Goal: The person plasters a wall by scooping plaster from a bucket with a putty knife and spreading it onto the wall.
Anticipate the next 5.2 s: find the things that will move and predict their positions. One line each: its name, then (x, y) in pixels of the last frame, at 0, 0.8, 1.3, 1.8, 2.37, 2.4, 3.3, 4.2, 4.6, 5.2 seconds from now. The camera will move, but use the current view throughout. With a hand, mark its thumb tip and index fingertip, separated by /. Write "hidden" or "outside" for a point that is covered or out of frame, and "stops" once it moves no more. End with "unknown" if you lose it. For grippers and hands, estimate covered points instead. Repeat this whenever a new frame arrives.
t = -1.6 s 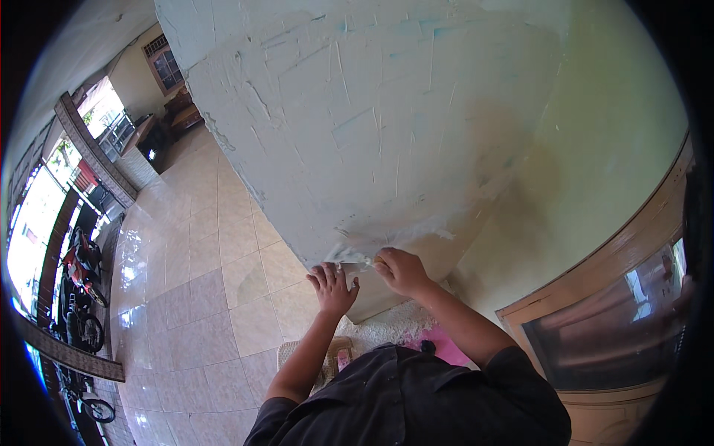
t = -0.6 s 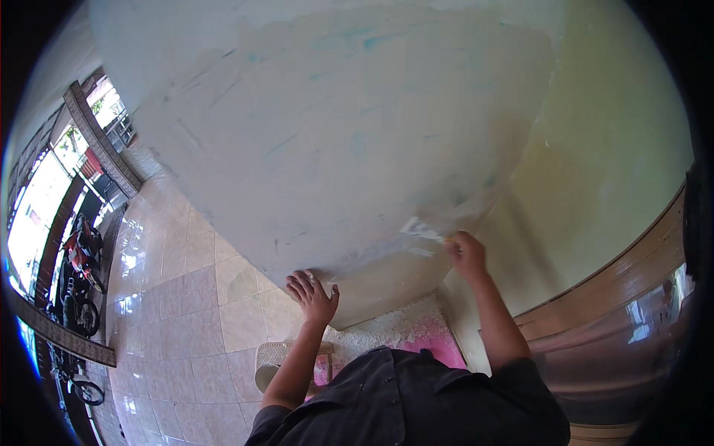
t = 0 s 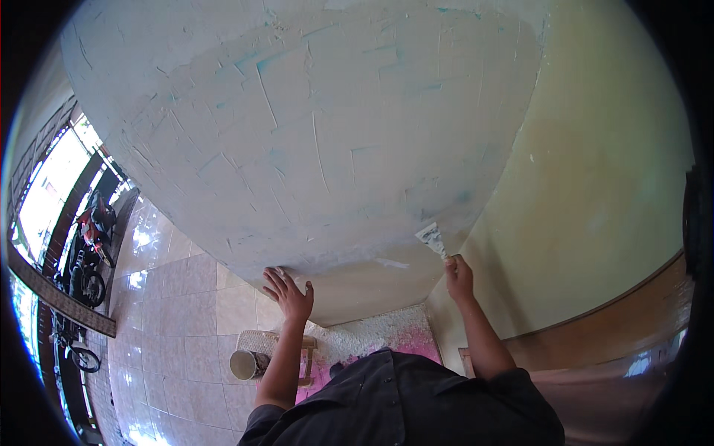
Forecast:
putty knife with yellow handle: (440, 248) (410, 227) (366, 65) (385, 200) (358, 257) (355, 243) (300, 205) (329, 279) (251, 145) (293, 223)
left hand: (309, 284)/(278, 268) (286, 245)/(248, 215) (149, 12)/outside (149, 18)/outside (156, 24)/outside (152, 24)/outside unknown
right hand: (447, 260)/(449, 263) (398, 252)/(407, 243) (365, 114)/(381, 77) (380, 230)/(391, 215) (352, 275)/(358, 260) (351, 269)/(356, 253) (303, 240)/(319, 223) (322, 297)/(334, 292) (247, 182)/(269, 171) (284, 249)/(301, 244)

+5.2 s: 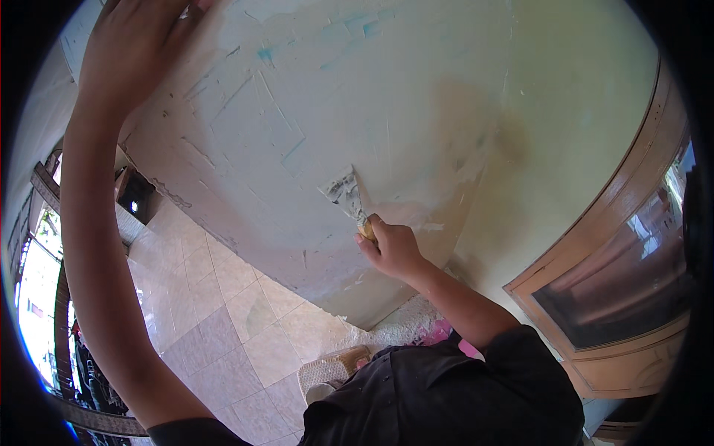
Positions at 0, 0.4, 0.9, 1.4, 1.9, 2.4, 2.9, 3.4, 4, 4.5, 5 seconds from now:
putty knife with yellow handle: (356, 210) (375, 269) (361, 292) (354, 295) (366, 275) (388, 275) (356, 233) (342, 197) (367, 151) (342, 211) (352, 239)
right hand: (358, 239)/(371, 228) (379, 288)/(389, 280) (365, 308)/(376, 301) (359, 310)/(368, 302) (369, 292)/(378, 285) (390, 286)/(398, 280) (358, 254)/(368, 243) (368, 205)/(382, 197) (387, 173)/(391, 181) (358, 231)/(363, 236) (365, 254)/(370, 256)

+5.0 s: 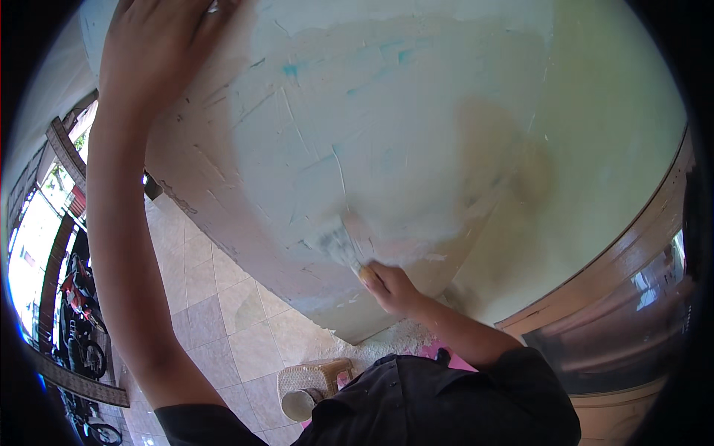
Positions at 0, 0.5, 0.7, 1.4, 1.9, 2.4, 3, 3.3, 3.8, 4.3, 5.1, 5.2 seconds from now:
putty knife with yellow handle: (353, 261) (361, 279) (371, 200) (393, 220) (415, 202) (452, 228) (445, 224) (426, 225) (438, 186) (461, 191) (466, 204) (465, 238)
right hand: (363, 278)/(368, 281) (374, 294)/(376, 296) (381, 223)/(380, 238) (401, 236)/(400, 250) (430, 225)/(429, 239) (461, 247)/(456, 254) (462, 240)/(461, 250) (436, 235)/(436, 247) (454, 202)/(452, 220) (477, 208)/(470, 221) (475, 212)/(470, 227) (472, 245)/(464, 255)

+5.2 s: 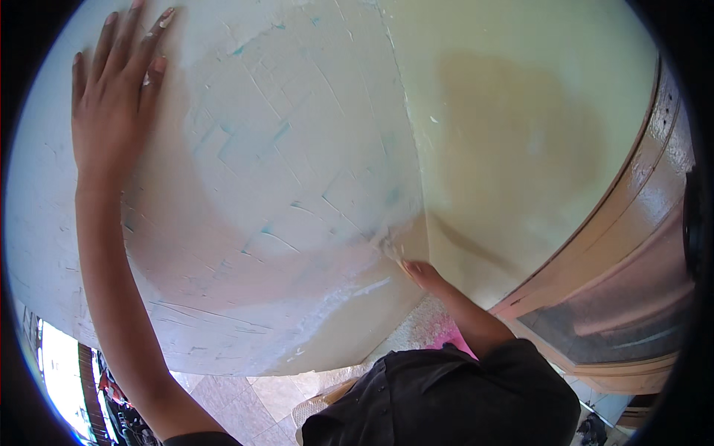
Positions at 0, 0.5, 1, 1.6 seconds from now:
putty knife with yellow handle: (397, 255) (391, 206) (395, 193) (411, 197)
left hand: (159, 59)/(160, 22) (166, 45)/(168, 10) (180, 35)/outside (173, 38)/(171, 5)
right hand: (405, 263)/(405, 272) (405, 211)/(404, 225) (412, 202)/(413, 221) (429, 206)/(428, 223)

